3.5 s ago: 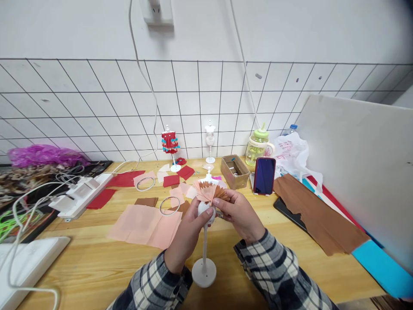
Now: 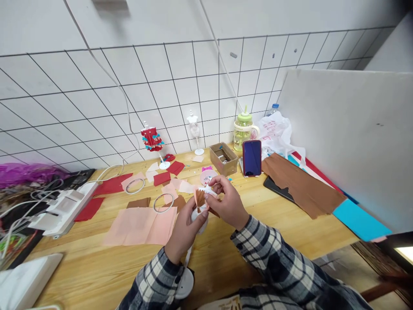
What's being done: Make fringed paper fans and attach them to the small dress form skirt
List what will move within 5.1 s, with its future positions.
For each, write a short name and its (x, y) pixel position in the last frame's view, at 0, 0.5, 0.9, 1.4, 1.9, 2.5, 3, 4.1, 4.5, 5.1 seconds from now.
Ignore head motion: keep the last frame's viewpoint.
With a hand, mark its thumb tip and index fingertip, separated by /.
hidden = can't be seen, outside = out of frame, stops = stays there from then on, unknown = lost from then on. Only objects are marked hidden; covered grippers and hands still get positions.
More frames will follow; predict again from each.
white dress form with brown and pink paper fans: (200, 216) (201, 218) (196, 220) (199, 229) (202, 236) (201, 230) (203, 229) (199, 219) (201, 219) (201, 230)
left hand: (209, 209)/(209, 198) (210, 207)/(208, 200) (200, 204)/(200, 198) (203, 216)/(205, 212) (209, 225)/(210, 227) (212, 218)/(211, 206) (212, 217)/(212, 217) unknown
right hand: (207, 195)/(210, 186) (211, 189)/(211, 188) (203, 210)/(203, 186) (203, 207)/(202, 192) (207, 216)/(207, 198) (202, 211)/(202, 199) (205, 199)/(208, 195) (201, 205)/(202, 207) (201, 206)/(206, 209) (203, 206)/(213, 200)

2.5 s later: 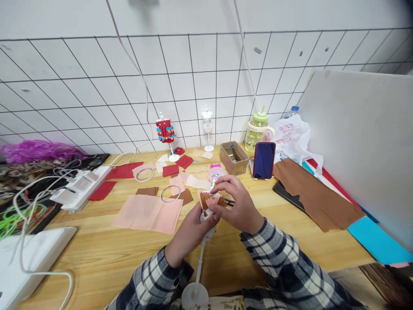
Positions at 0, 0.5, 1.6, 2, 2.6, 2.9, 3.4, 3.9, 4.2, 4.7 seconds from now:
white dress form with brown and pink paper fans: (208, 225) (211, 224) (206, 214) (208, 214) (209, 224) (210, 228) (208, 228) (207, 228) (207, 229) (199, 213)
left hand: (220, 214)/(219, 202) (220, 213)/(219, 213) unknown
right hand: (211, 206)/(212, 195) (215, 194)/(218, 191) (209, 200)/(210, 202) (210, 201)/(214, 204) (212, 202)/(221, 197) (215, 206)/(221, 196) (219, 194)/(219, 196) (214, 201)/(214, 202) (216, 198)/(217, 203) (233, 186)/(233, 192)

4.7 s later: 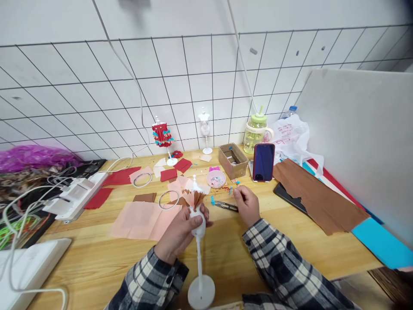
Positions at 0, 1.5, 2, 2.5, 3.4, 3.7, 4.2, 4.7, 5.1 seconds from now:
white dress form with brown and pink paper fans: (197, 223) (191, 153) stops
thin white tape roll: (169, 200) (169, 200) (169, 200) (177, 203) (147, 196) (151, 199) stops
brown paper square: (182, 201) (182, 201) (182, 201) (182, 201) (197, 219) (209, 211) (227, 207) (217, 215) (214, 221)
small pink paper square: (175, 189) (175, 189) (175, 189) (175, 189) (175, 189) (171, 192) (192, 208) (201, 226) (202, 229)
black thread snips: (226, 206) (222, 204) (227, 203) (231, 201) (238, 199) stops
left hand: (202, 216)/(204, 212) (197, 165)/(183, 151) (172, 208)/(170, 207) (177, 215)/(176, 212) (152, 204)/(151, 202) (174, 197)/(171, 193) (191, 217)/(196, 215) (201, 226)/(203, 227) (202, 227)/(203, 225)
right hand: (233, 191)/(233, 196) (226, 202)/(223, 199) (230, 206)/(231, 203) (218, 209)/(215, 201) (210, 214)/(208, 212) (219, 209)/(216, 194) (232, 204)/(226, 192) (218, 212)/(211, 198) (214, 218)/(209, 203)

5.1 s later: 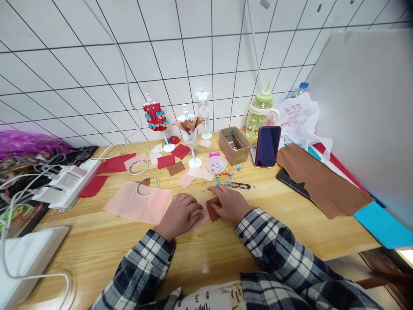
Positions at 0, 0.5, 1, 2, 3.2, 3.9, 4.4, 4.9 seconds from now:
brown paper square: (215, 209) (214, 199) (220, 190) (212, 225) (201, 227) (202, 227) (217, 204) (219, 206)
small pink paper square: (202, 216) (202, 217) (195, 201) (195, 198) (195, 200) (196, 199) stops
left hand: (201, 213)/(202, 211) (202, 216)/(198, 212) (194, 202)/(195, 200) (197, 207)/(196, 198) (196, 210)/(197, 198) (196, 206)/(197, 199) (165, 193)/(167, 191) (143, 195)/(144, 196)
right hand: (214, 205)/(208, 189) (214, 202)/(213, 200) (225, 189)/(219, 189) (212, 211)/(212, 209) (206, 211)/(201, 195) (209, 207)/(203, 197) (224, 191)/(222, 184) (225, 186)/(220, 185)

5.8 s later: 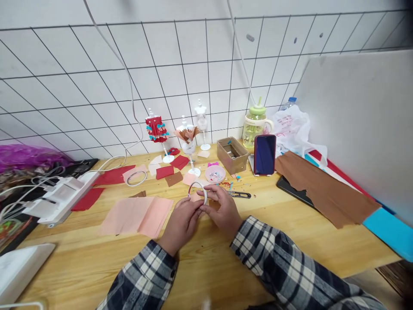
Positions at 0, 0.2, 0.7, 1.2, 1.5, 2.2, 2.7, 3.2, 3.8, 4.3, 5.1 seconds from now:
thin white tape roll: (197, 194) (198, 196) (193, 193) (193, 198) (188, 202) (161, 199) (165, 198) stops
short white tape strip: hidden hidden hidden hidden (200, 204) (200, 207) (202, 210) (200, 211) (202, 216) (202, 218) (200, 219)
left hand: (199, 211)/(205, 205) (199, 211)/(205, 205) (195, 207)/(201, 201) (195, 206)/(197, 205) (192, 207)/(193, 208) (177, 197)/(177, 191) (198, 212)/(198, 216) (198, 212)/(198, 213) (198, 218)/(198, 213) (198, 220)/(198, 214) (199, 221)/(199, 214)
right hand: (201, 207)/(205, 190) (201, 208)/(206, 193) (203, 204)/(212, 196) (211, 195)/(210, 196) (207, 201)/(206, 204) (205, 203)/(207, 206) (209, 199)/(209, 193) (203, 210)/(202, 209) (206, 212)/(203, 213) (205, 214)/(202, 216) (205, 213)/(201, 211)

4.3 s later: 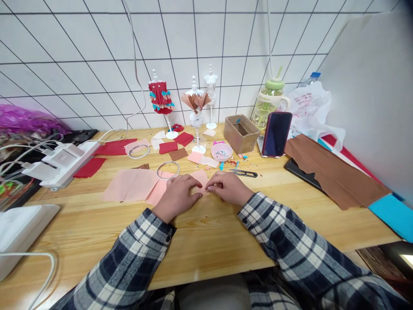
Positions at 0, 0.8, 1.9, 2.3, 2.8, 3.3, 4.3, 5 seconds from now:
right hand: (209, 188)/(205, 190) (208, 187)/(204, 185) (210, 186)/(206, 183) (216, 187)/(210, 189) (213, 188)/(212, 188) (211, 196)/(214, 195) (216, 195)/(212, 194) (213, 189)/(213, 193)

